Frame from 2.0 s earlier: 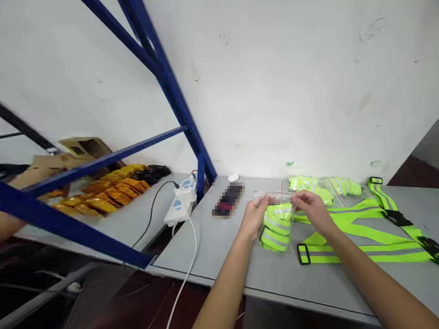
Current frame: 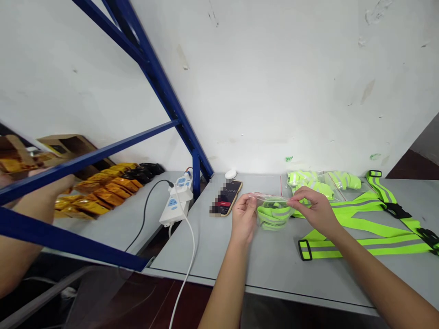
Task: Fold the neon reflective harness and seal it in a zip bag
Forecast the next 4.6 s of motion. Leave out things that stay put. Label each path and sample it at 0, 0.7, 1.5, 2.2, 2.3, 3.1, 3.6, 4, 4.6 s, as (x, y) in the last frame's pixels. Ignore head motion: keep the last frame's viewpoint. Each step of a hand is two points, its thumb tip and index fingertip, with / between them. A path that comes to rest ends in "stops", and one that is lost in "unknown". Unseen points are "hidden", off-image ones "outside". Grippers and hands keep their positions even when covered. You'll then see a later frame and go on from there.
zip bag with folded neon harness: (274, 212) (274, 213) (274, 214) (275, 216) (275, 217) (275, 217) (275, 217) (275, 214) (331, 174)
left hand: (255, 197)/(256, 197) (254, 196)/(256, 196) (261, 199)/(265, 200) (272, 205)/(274, 205) (274, 206)/(276, 205) (276, 207)/(277, 206) (264, 201)/(268, 205) (261, 198)/(266, 199) (334, 189)/(328, 163)
right hand: (288, 202)/(291, 205) (289, 202)/(291, 204) (289, 203)/(290, 206) (282, 209)/(283, 208) (282, 210)/(282, 208) (282, 212)/(284, 210) (283, 208)/(283, 202) (280, 208)/(281, 199) (347, 166)/(344, 170)

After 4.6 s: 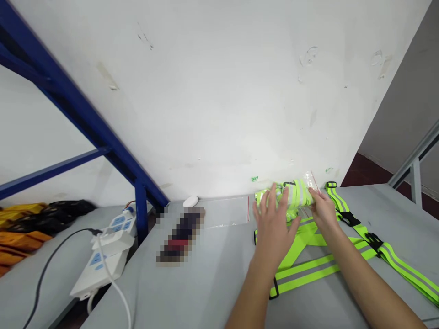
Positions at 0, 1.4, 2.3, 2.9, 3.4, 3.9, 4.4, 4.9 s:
neon reflective harness with black buckles: (326, 239) (326, 239) (326, 239) (326, 239) (326, 239) (334, 240) (322, 229) (318, 229)
zip bag with folded neon harness: (282, 217) (282, 217) (263, 220) (245, 204) (241, 198) stops
empty clear zip bag: (227, 212) (228, 217) (223, 276) (221, 277) (220, 241) (225, 227) stops
left hand: (296, 215)/(287, 189) (252, 218)/(245, 207) (249, 296)/(254, 292) (255, 281)/(254, 279) (246, 235)/(247, 234) (329, 226)/(331, 222) (345, 211)/(352, 207) (344, 211)/(353, 211)
right hand: (307, 187)/(307, 190) (322, 253)/(319, 236) (264, 225)/(265, 221) (235, 215)/(231, 204) (342, 259)/(344, 246) (378, 236)/(381, 229) (370, 228)/(372, 223) (370, 219)/(369, 221)

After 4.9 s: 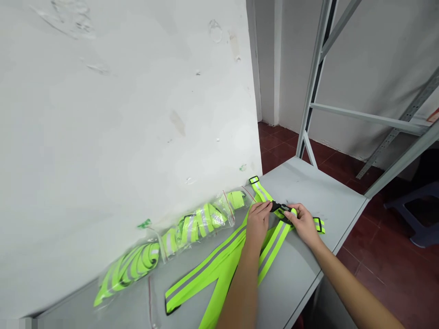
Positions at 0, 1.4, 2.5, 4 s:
neon reflective harness with black buckles: (244, 251) (259, 250) (253, 252) (257, 238)
left hand: (268, 209)/(275, 204) (255, 232)/(259, 212) (218, 212)/(217, 202) (258, 184)/(256, 180)
right hand: (286, 211)/(288, 208) (286, 214)/(288, 209) (309, 225)/(314, 212) (310, 230)/(310, 215)

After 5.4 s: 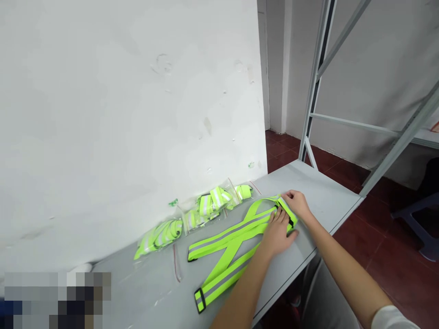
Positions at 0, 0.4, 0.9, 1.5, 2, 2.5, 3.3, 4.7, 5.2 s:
neon reflective harness with black buckles: (241, 238) (238, 248) (236, 261) (254, 248) (250, 251) (249, 252) (256, 240) stops
left hand: (298, 232)/(291, 213) (294, 239)/(297, 229) (275, 240)/(272, 224) (273, 206)/(281, 200) (270, 195)/(268, 187) (276, 194)/(270, 182) (276, 225)/(271, 209) (307, 249)/(303, 232) (304, 244)/(300, 225)
right hand: (283, 196)/(284, 199) (281, 205)/(284, 210) (297, 211)/(295, 214) (313, 212)/(307, 217) (293, 227)/(292, 224) (317, 232)/(315, 225) (310, 222)/(309, 217) (279, 193)/(283, 188) (277, 185)/(281, 182)

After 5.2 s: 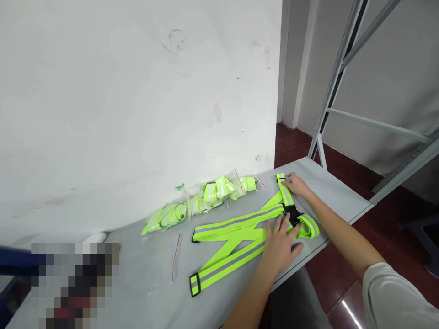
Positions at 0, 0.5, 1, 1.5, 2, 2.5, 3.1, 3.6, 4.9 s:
neon reflective harness with black buckles: (252, 234) (252, 234) (250, 232) (250, 231) (247, 232) (241, 232) (234, 240) (232, 238) (243, 234)
left hand: (303, 244)/(301, 225) (301, 238)/(299, 217) (302, 236)/(298, 226) (308, 233)/(302, 219) (294, 216)/(298, 210) (286, 216)/(290, 215) (293, 240)/(285, 210) (284, 241)/(284, 217) (295, 239)/(294, 224)
right hand: (282, 181)/(286, 178) (302, 213)/(305, 214) (281, 200)/(285, 196) (280, 183)/(286, 178) (292, 200)/(288, 195) (295, 239)/(287, 219) (292, 235)/(282, 221) (289, 235)/(279, 229) (296, 235)/(292, 220)

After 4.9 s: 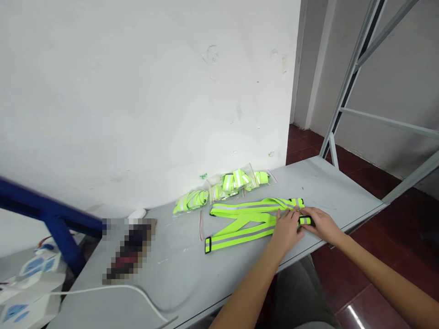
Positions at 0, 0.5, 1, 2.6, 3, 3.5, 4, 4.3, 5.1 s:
neon reflective harness with black buckles: (255, 219) (257, 216) (258, 224) (264, 211) (264, 218) (267, 216) (263, 216) (256, 213) (246, 215)
left hand: (302, 228)/(302, 215) (298, 226)/(303, 217) (292, 234)/(292, 220) unknown
right hand: (304, 224)/(300, 211) (305, 229)/(301, 211) (296, 236)/(291, 224) (270, 173)/(275, 171) (287, 181)/(292, 179) (289, 184)/(287, 183) (285, 194)/(287, 192) (283, 198)/(286, 193) (266, 220)/(255, 202)

